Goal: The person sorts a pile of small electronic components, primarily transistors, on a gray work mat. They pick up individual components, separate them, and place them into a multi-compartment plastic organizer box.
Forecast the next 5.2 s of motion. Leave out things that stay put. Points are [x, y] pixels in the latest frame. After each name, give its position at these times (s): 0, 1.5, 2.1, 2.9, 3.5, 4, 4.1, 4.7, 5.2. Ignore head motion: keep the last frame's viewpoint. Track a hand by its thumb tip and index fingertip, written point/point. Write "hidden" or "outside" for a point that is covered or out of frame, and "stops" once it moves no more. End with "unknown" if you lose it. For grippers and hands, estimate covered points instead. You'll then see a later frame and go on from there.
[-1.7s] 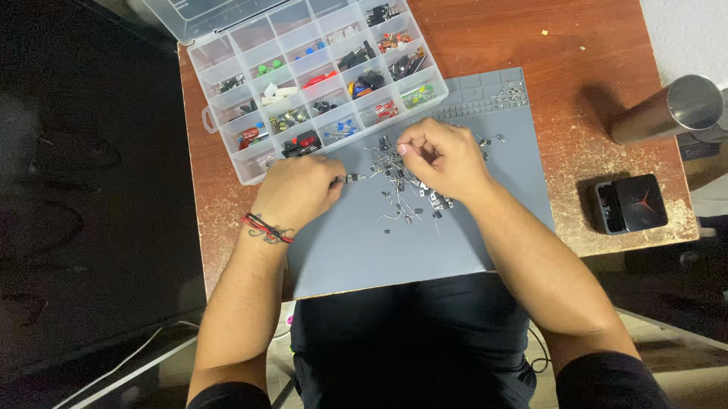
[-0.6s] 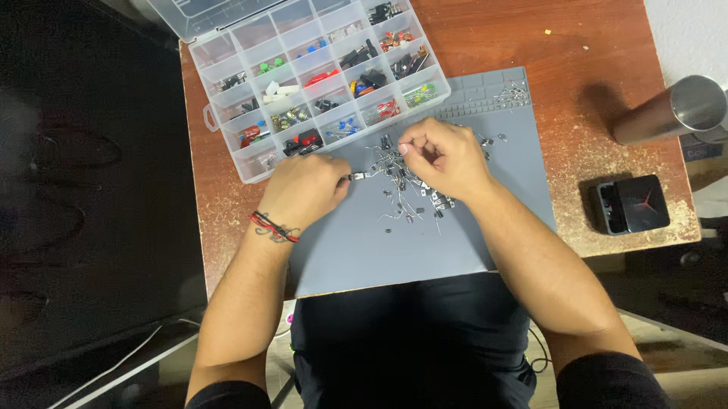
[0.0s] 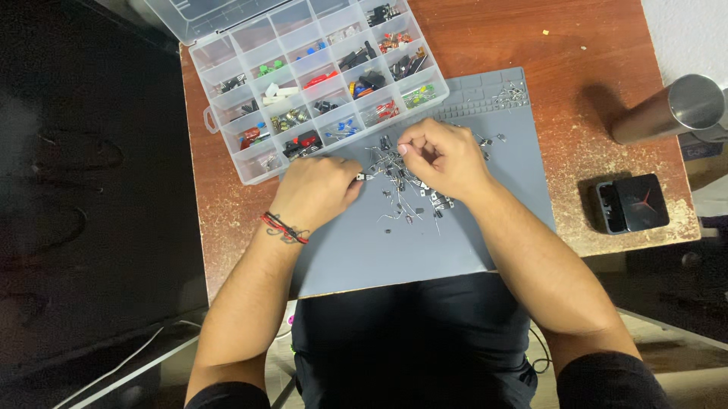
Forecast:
left hand: [357, 181]/[348, 185] [353, 189]/[344, 189] [354, 188]/[349, 186] [347, 158]/[342, 156] [207, 97]/[212, 89] [193, 105]/[216, 80] [217, 110]/[230, 105] [359, 191]/[350, 184] [364, 186]/[353, 185]

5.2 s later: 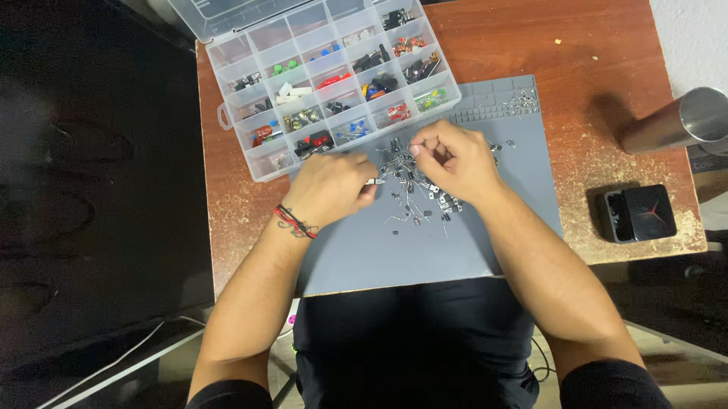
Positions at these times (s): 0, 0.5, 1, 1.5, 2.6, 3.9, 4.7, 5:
black transistor with metal tab: [371, 182] [390, 169] [393, 170] [396, 166] [397, 155] stops
left hand: [374, 188]/[363, 186] [384, 172]/[378, 169] [387, 170]/[378, 174] [388, 166]/[385, 170] [392, 158]/[393, 154] [391, 156]/[394, 155] stops
right hand: [418, 147]/[415, 144] [404, 166]/[399, 165] [402, 168]/[399, 169] [405, 163]/[404, 162] [408, 156]/[405, 152] [409, 155]/[406, 151] [407, 154]/[402, 151] [406, 154]/[399, 151]

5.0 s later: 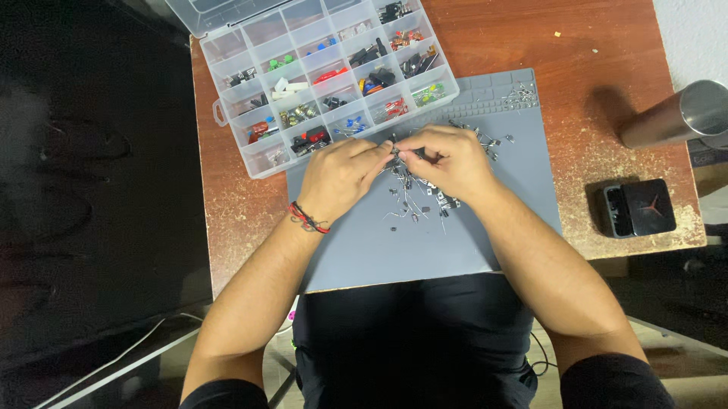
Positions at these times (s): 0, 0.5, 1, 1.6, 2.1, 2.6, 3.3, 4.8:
left hand: [384, 151]/[391, 153] [387, 152]/[395, 153] [394, 151]/[397, 143] [392, 153]/[397, 143] [389, 150]/[397, 146] [391, 155]/[396, 150] [386, 148]/[390, 148] [323, 125]/[333, 112]

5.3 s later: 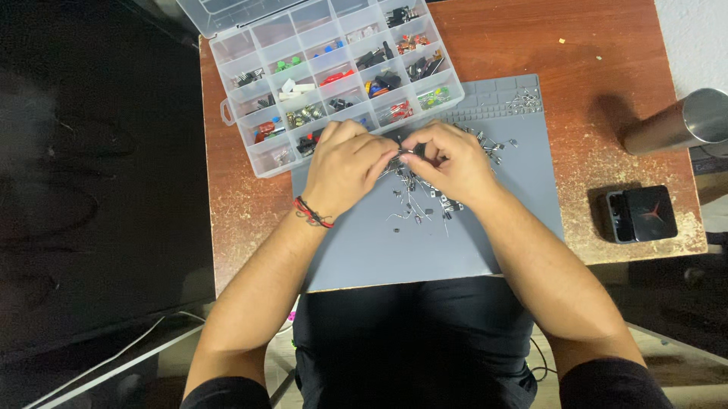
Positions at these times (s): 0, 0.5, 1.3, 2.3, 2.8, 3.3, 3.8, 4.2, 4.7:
black transistor with metal tab: [403, 152] [401, 145] [404, 149] [402, 151] [403, 153] [401, 158] [405, 164] [408, 168] [411, 173]
left hand: [394, 150]/[395, 147] [389, 145]/[396, 145] [397, 149]/[399, 143] [395, 152]/[399, 147] [397, 153]/[399, 149] [399, 158]/[396, 158] [405, 182]/[402, 189] stops
right hand: [405, 153]/[407, 146] [409, 150]/[409, 143] [405, 154]/[408, 146] [407, 153]/[413, 145] [404, 157]/[414, 149] [406, 157]/[405, 152] [407, 157]/[413, 160] [406, 159]/[414, 162] [409, 164]/[425, 167]

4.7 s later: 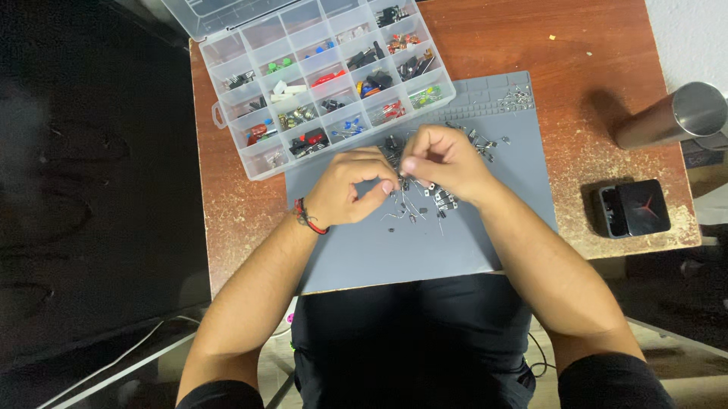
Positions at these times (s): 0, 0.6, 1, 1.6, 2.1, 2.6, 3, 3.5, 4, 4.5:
black transistor with metal tab: [404, 173] [392, 163] [394, 162] stops
left hand: [395, 180]/[393, 194] [377, 170]/[389, 188] [382, 194]/[408, 183] [369, 199]/[404, 185] [366, 186]/[402, 182] [370, 197]/[400, 187] [371, 192]/[402, 184] [367, 193]/[400, 185] [358, 173]/[394, 174] [361, 173]/[393, 178]
right hand: [402, 164]/[417, 166] [398, 157]/[387, 157] [395, 164]/[394, 157] [400, 149]/[414, 165] [402, 150]/[415, 167] [400, 151]/[411, 163] [401, 151]/[411, 164] [398, 149]/[408, 160] [403, 150]/[410, 169] [401, 150]/[408, 167]

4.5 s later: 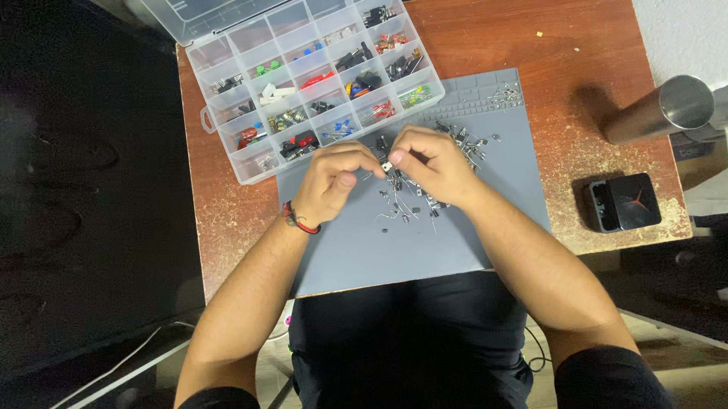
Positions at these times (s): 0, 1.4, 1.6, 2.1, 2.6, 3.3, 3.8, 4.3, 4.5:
left hand: [349, 174]/[383, 178] [205, 83]/[205, 82] [201, 89]/[199, 70] [327, 130]/[326, 119] [417, 189]/[412, 170] [423, 186]/[413, 183] [424, 190]/[421, 179] [423, 185]/[417, 183] [421, 185]/[412, 184]
right hand: [391, 150]/[398, 166] [386, 154]/[382, 147] [392, 148]/[386, 140] [432, 113]/[426, 108] [441, 107]/[437, 101] [437, 109]/[433, 105] stops

